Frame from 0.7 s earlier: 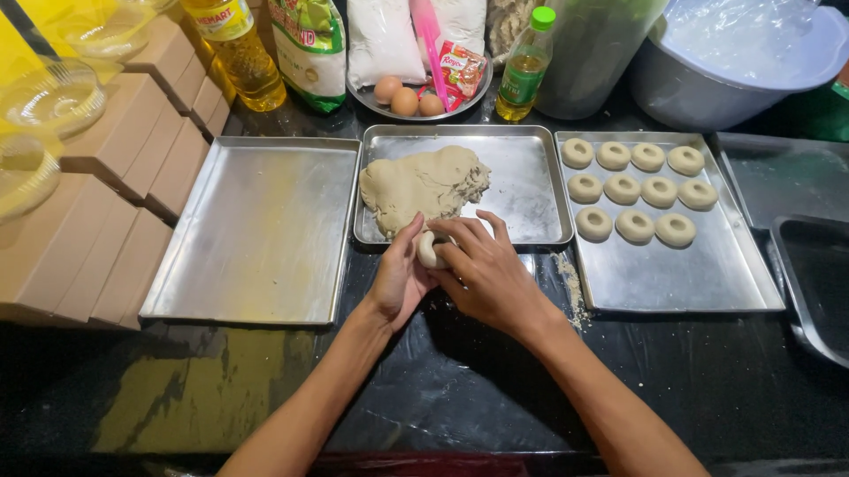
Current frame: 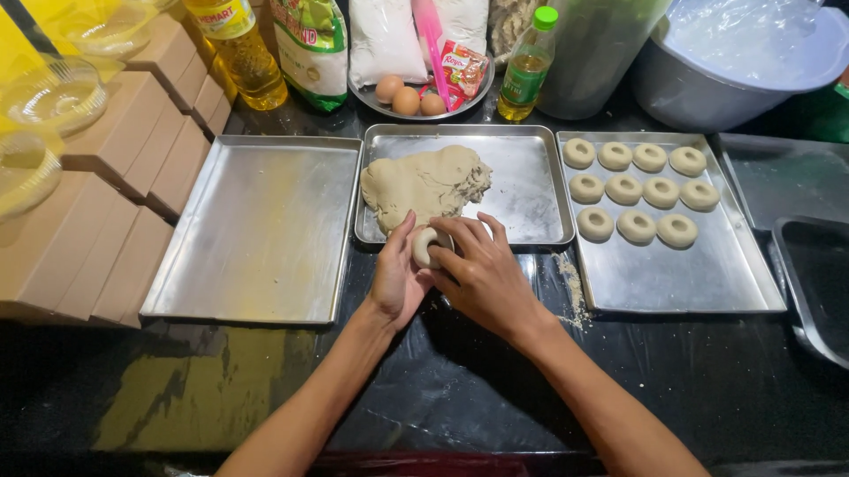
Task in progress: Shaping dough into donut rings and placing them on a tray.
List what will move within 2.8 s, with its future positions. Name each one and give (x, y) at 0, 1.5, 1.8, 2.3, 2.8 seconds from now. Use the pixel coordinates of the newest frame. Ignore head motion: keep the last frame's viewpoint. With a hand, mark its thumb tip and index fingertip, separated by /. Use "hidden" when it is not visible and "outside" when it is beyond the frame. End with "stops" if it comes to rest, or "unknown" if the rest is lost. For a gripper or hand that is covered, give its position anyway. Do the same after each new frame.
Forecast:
left hand: (407, 214)/(449, 220) (412, 216)/(449, 236) (409, 215)/(448, 238) (405, 209)/(453, 228) (395, 208)/(450, 224)
right hand: (430, 278)/(434, 259) (446, 262)/(443, 216) (450, 266)/(441, 219) (453, 280)/(442, 255) (437, 294)/(441, 268)

